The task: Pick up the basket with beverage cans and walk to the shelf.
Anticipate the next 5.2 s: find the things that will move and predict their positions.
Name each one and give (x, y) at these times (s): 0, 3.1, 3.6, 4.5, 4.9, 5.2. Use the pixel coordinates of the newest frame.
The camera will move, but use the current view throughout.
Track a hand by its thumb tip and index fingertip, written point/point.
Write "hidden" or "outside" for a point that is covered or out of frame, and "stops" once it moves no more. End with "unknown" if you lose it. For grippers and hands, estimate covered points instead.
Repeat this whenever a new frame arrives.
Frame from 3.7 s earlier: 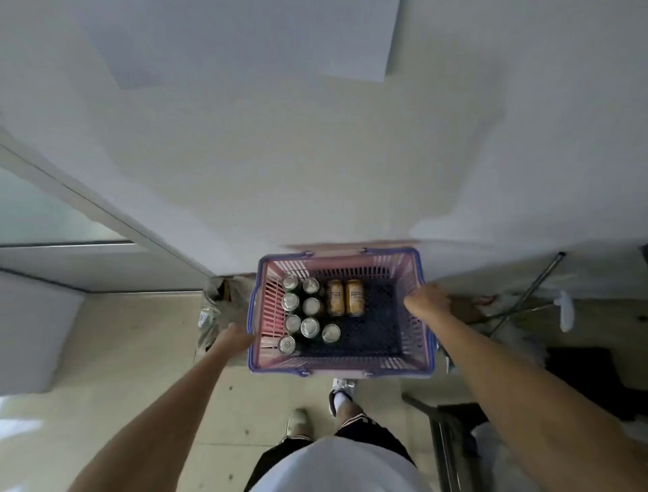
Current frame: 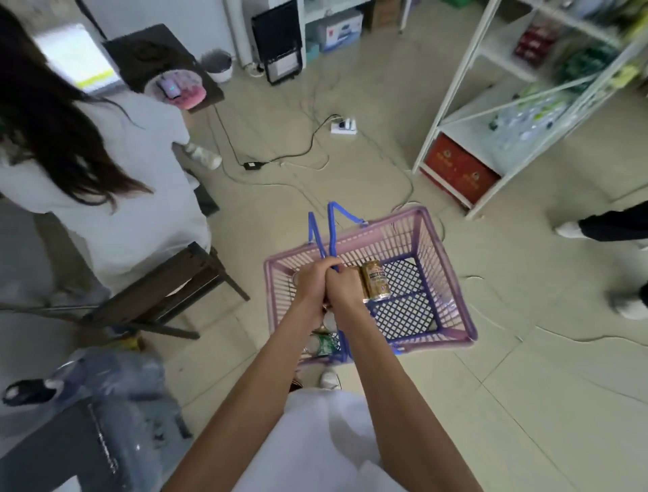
pink shopping basket with blue handles: (370, 287) outside outside (463, 6) (442, 49) (442, 66)
left hand: (340, 264)/(344, 268) outside outside (469, 5)/outside (453, 44)/(455, 41) (453, 64)/(454, 57)

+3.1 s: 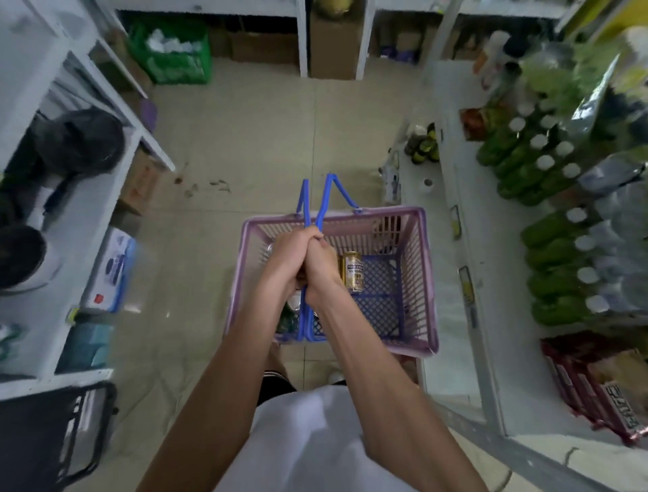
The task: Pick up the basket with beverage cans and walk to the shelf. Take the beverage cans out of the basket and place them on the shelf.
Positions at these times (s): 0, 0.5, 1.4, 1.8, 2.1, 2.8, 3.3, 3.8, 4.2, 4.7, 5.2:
pink shopping basket with blue handles: (334, 281) (312, 177) (337, 267) (337, 298) (350, 308) (373, 315) (371, 315) stops
tall green Sprite can: hidden (349, 274) (349, 274) (349, 274) (349, 274) (349, 274) (349, 274) (349, 274) (384, 287) (385, 290) (395, 293)
left hand: (318, 236)/(325, 247) (342, 173)/(340, 174) (333, 242)/(333, 236) (336, 269)/(337, 268) (352, 280)/(349, 279) (371, 277)/(371, 280) (352, 270)/(349, 267) (361, 283)/(371, 282) (371, 292)/(375, 292) (370, 291)/(379, 298) (378, 294)/(386, 298)

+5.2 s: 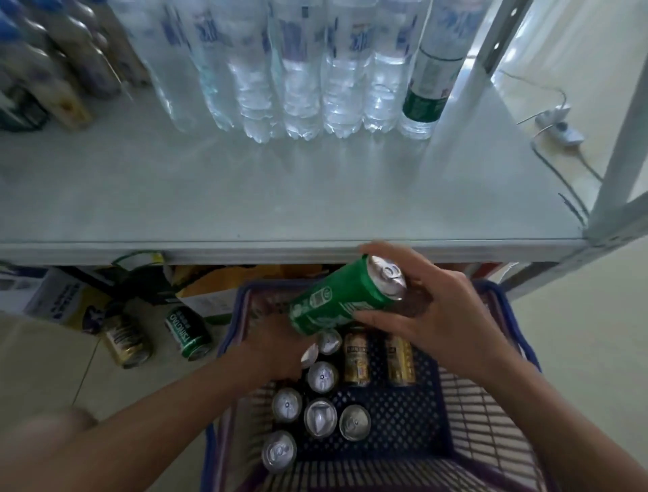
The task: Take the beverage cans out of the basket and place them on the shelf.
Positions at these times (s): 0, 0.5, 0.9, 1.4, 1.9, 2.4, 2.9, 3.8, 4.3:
tall green Sprite can: (346, 295) (422, 125) (393, 133) (384, 149) (331, 124) (321, 115) (316, 120) stops
tall green Sprite can: (307, 353) (347, 317) (282, 115) (291, 147) (291, 126) (278, 115) (271, 120) stops
green Tsingtao beer can: (329, 342) (329, 342) (329, 342) (329, 342) (329, 342) (329, 342) (329, 342) (327, 348) (344, 332)
left hand: (307, 352)/(315, 329) (350, 315)/(323, 290) (302, 90)/(277, 82) (315, 123)/(291, 111) (306, 171)/(272, 152) (295, 158)/(261, 137) (335, 291)/(313, 292) (341, 386)/(315, 338) (330, 391)/(323, 359)
right hand: (359, 315)/(363, 242) (413, 130)/(451, 57) (391, 135)/(429, 82) (376, 198)/(382, 156) (326, 172)/(349, 158) (322, 170)/(324, 131) (348, 219)/(339, 209) (345, 344)/(312, 323) (344, 358)/(337, 307)

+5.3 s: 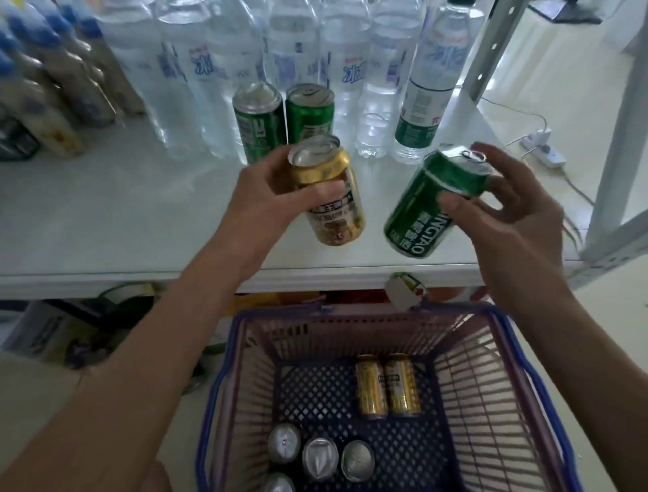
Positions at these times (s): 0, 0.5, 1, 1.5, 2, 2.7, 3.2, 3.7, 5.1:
green Tsingtao beer can: (435, 203) (437, 196) (411, 170) (403, 159) stops
gold beer can: (327, 191) (350, 192) (358, 173) (356, 155) stops
tall green Sprite can: (277, 484) (277, 484) (277, 484) (277, 484) (277, 484) (277, 484) (277, 484) (277, 484) (305, 374)
tall green Sprite can: (320, 458) (320, 458) (320, 458) (320, 458) (320, 458) (320, 458) (320, 458) (320, 458) (404, 327)
gold beer can: (285, 442) (285, 442) (285, 442) (285, 442) (285, 442) hidden hidden (294, 438) (291, 429)
green Tsingtao beer can: (357, 460) (357, 460) (357, 460) (357, 460) (357, 460) (357, 460) (352, 455) (372, 457) (373, 460)
left hand: (337, 191)/(326, 158) (370, 219)/(320, 182) (354, 206)/(352, 218) (349, 217)/(355, 192) (326, 313)/(332, 332) (314, 479)/(335, 418) (305, 477)/(331, 421) (293, 454)/(309, 418) (280, 364)/(303, 328)
right hand: (451, 198)/(474, 151) (432, 197)/(471, 156) (400, 199)/(423, 166) (404, 200)/(413, 166) (407, 242)/(403, 242) outside/(346, 427) (364, 483)/(340, 424) (384, 485)/(361, 423) (414, 301)/(392, 285)

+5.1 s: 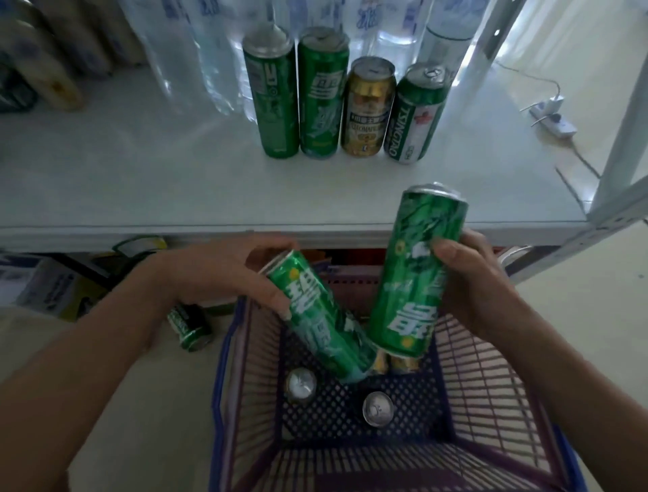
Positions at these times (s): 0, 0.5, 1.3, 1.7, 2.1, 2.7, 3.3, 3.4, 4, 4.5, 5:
tall green Sprite can: (320, 317) (327, 180) (295, 140) (271, 139) (184, 126) (180, 99) stops
tall green Sprite can: (417, 272) (436, 182) (407, 141) (329, 144) (242, 128) (233, 96) (226, 93) stops
gold beer can: (301, 384) (301, 384) (301, 384) (301, 384) (301, 384) (301, 384) (301, 384) (301, 384) (309, 388) (316, 390) (336, 329)
green Tsingtao beer can: (378, 409) (378, 409) (378, 409) (378, 409) (378, 409) (378, 409) (378, 409) (378, 409) (358, 408) (381, 341) (461, 284)
left hand: (294, 310)/(316, 277) (302, 134)/(323, 155) (331, 157)/(297, 110) (302, 178)/(279, 137) (221, 159)/(190, 122) (224, 143)/(192, 116) (237, 153)/(197, 155) (298, 213)/(273, 231) (299, 394)/(321, 363) (306, 400)/(321, 364) (335, 344)/(343, 309)
right hand: (426, 250)/(403, 237) (462, 132)/(418, 158) (367, 172)/(414, 119) (304, 176)/(333, 140) (236, 177)/(259, 147) (232, 146)/(247, 163) (298, 273)/(317, 291) (351, 341)/(372, 357) (369, 416)/(349, 371) (377, 375)/(381, 325) (464, 280)/(449, 245)

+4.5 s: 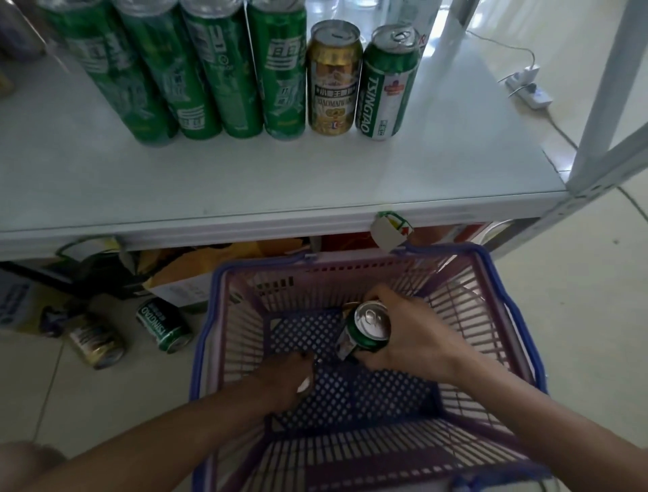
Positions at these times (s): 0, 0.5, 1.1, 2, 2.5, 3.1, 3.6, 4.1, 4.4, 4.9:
gold beer can: (303, 382) (313, 322) (358, 131) (420, 112) (435, 91) (434, 79) stops
green Tsingtao beer can: (363, 330) (441, 266) (469, 153) (486, 111) (481, 88) (485, 80) stops
gold beer can: (358, 332) (358, 332) (358, 332) (358, 332) (358, 332) (358, 332) (358, 332) (355, 332) (347, 335) (300, 339)
gold beer can: (389, 329) (389, 329) (389, 329) (389, 329) (389, 329) (389, 329) (389, 329) (386, 326) (388, 326) (414, 313)
left hand: (294, 393)/(308, 355) (314, 338)/(321, 300) (347, 87)/(349, 109) (421, 152)/(397, 157) (423, 165)/(442, 118) (428, 161)/(428, 115) (384, 313)/(375, 326) (372, 328)/(359, 317) (369, 329)/(341, 308) (324, 341)/(327, 308)
right hand: (362, 365)/(364, 312) (443, 262)/(427, 224) (504, 113)/(466, 130) (456, 141)/(488, 119) (472, 138)/(486, 125) (449, 156)/(447, 119) (413, 258)/(403, 275) (373, 332)/(385, 320) (374, 334)/(385, 320) (418, 338)/(397, 276)

